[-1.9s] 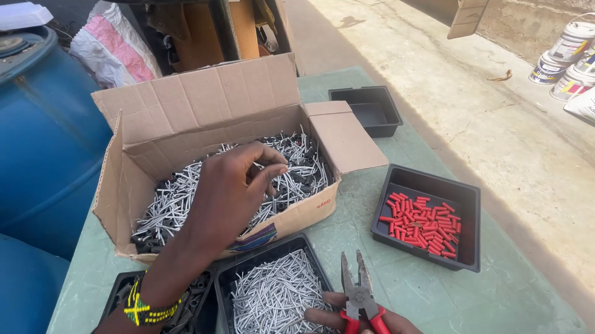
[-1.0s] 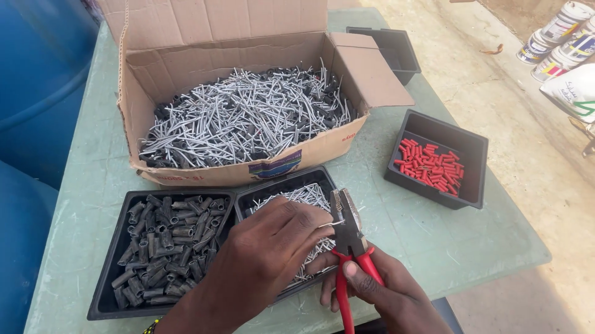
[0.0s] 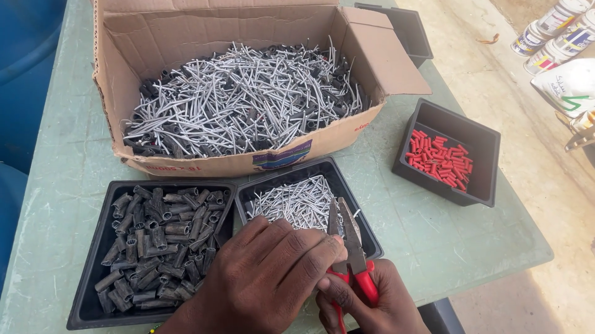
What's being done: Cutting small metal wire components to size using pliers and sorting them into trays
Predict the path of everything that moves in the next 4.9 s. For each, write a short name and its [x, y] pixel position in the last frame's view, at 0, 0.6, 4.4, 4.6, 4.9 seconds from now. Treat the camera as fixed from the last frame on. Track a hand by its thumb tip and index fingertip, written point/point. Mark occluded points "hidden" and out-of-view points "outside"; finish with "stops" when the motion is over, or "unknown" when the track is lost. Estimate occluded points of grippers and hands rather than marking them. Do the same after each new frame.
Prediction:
red-handled pliers: [351, 265] [357, 261] hidden [355, 255] [378, 270]
left hand: [335, 252]/[338, 247] [342, 251]/[337, 237] [322, 54]/[311, 59] [329, 130]/[314, 129] [332, 211]/[322, 212]
right hand: [318, 280]/[336, 328] [346, 280]/[303, 285] unknown

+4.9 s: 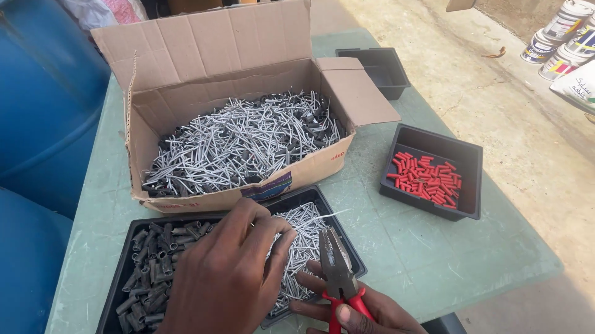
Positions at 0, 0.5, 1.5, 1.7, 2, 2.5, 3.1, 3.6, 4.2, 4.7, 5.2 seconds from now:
red-handled pliers: [343, 289] [331, 284] [339, 291] [341, 291] [340, 294] [328, 286] [330, 285] [341, 277] [354, 269] [346, 273] [342, 273]
thin silver wire piece: [324, 216] [305, 256] [324, 259] [326, 261] [325, 263] [311, 260] [299, 253] hidden hidden hidden hidden
left hand: [290, 236]/[278, 237] [283, 254]/[278, 267] [304, 257]/[312, 271] [311, 258]/[314, 270] [311, 261]/[313, 271] [300, 259]/[299, 268] [283, 245]/[287, 253] [260, 233]/[276, 223] [214, 149]/[239, 161] [252, 121]/[269, 124] [260, 120]/[277, 118]
right hand: [336, 305]/[309, 268] [325, 302]/[298, 283] [307, 310]/[322, 332] [307, 300]/outside [309, 301]/[335, 333] [308, 305]/[293, 315] [324, 300]/[282, 290] unknown

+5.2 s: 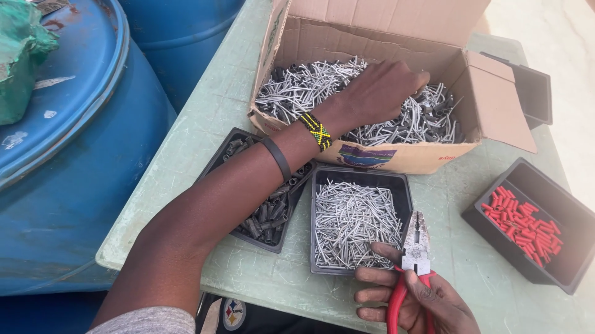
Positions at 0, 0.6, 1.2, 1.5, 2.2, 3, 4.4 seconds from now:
red-handled pliers: [415, 267] [421, 274] [414, 273] [404, 275] [404, 276] [399, 290] [384, 284]
thin silver wire piece: hidden [433, 51] [416, 212] [391, 218] [375, 248] [380, 257] [379, 247]
left hand: [385, 89]/[405, 93] [437, 60]/[436, 52] [392, 226]/[395, 233] [365, 229]/[367, 239] [340, 272]/[345, 269] [335, 289]/[340, 287] [366, 263]/[367, 266]
right hand: [409, 275]/[376, 247] [413, 280]/[375, 254] [410, 283]/[378, 244] [400, 285]/[378, 240] [401, 285]/[378, 245] [377, 313]/[357, 290] [369, 293]/[352, 307]

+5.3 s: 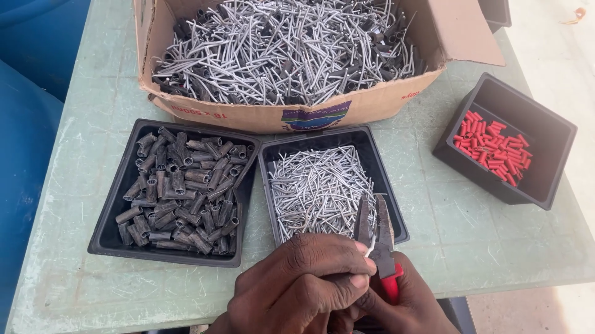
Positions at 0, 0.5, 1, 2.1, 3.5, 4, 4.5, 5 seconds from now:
red-handled pliers: [379, 266] [378, 264] [377, 262] [372, 249] [400, 204] [396, 207] [386, 213] [388, 230]
thin silver wire piece: [369, 250] [339, 226] [359, 240] [364, 226] hidden hidden hidden hidden
left hand: [368, 272]/[366, 285] [328, 257]/[322, 256] [347, 259]/[351, 271] [332, 279]/[347, 255] [250, 160]/[316, 123] [197, 29]/[215, 38] [222, 2]/[219, 5] [254, 50]/[254, 67]

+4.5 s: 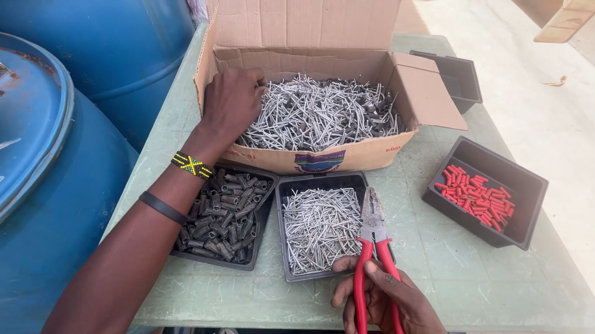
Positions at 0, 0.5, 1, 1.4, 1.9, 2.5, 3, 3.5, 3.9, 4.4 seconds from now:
red-handled pliers: [375, 238] [371, 243] [338, 272] [340, 270] [345, 268] [344, 257] [337, 257] [345, 246] stops
thin silver wire piece: hidden [272, 122] [312, 223] [305, 233] [316, 236] [322, 227] [318, 230] [330, 219] stops
left hand: [263, 88]/[261, 90] [281, 117]/[280, 126] [305, 230]/[300, 236] [297, 240]/[301, 239] [298, 248]/[300, 246] [299, 230]/[308, 229] [305, 229]/[310, 232] [311, 215]/[323, 217] [314, 214]/[323, 220] [312, 218]/[309, 228]
right hand: [368, 263]/[336, 268] [364, 267]/[327, 270] [333, 300]/[301, 297] [342, 302]/[306, 279] [351, 295]/[312, 279] [345, 282]/[315, 267] [336, 278]/[308, 264] [329, 264]/[327, 288] [332, 258]/[322, 282] [338, 265]/[311, 268]

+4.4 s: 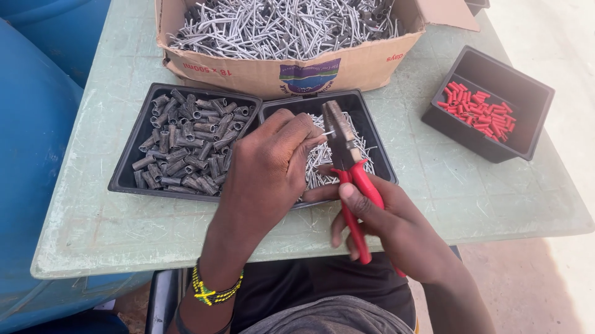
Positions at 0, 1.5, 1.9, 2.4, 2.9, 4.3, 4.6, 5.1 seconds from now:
red-handled pliers: [349, 165] [404, 157] [373, 186] [366, 180] [351, 180] [363, 184] stops
short silver wire piece: hidden hidden [319, 108] [316, 120] [334, 137] [366, 146] [354, 139] [339, 134]
left hand: [310, 135]/[308, 146] [328, 129]/[325, 101] [325, 88]/[323, 88] [310, 114]/[303, 109] [320, 133]/[316, 130] [348, 141]/[350, 139] [337, 133]/[336, 130] [322, 129]/[326, 128]
right hand: [343, 185]/[310, 195] [417, 170]/[365, 154] [388, 204]/[333, 189] [372, 203]/[327, 188] [355, 203]/[314, 201] [333, 193]/[332, 231] [348, 195]/[316, 218] [348, 197]/[327, 201]

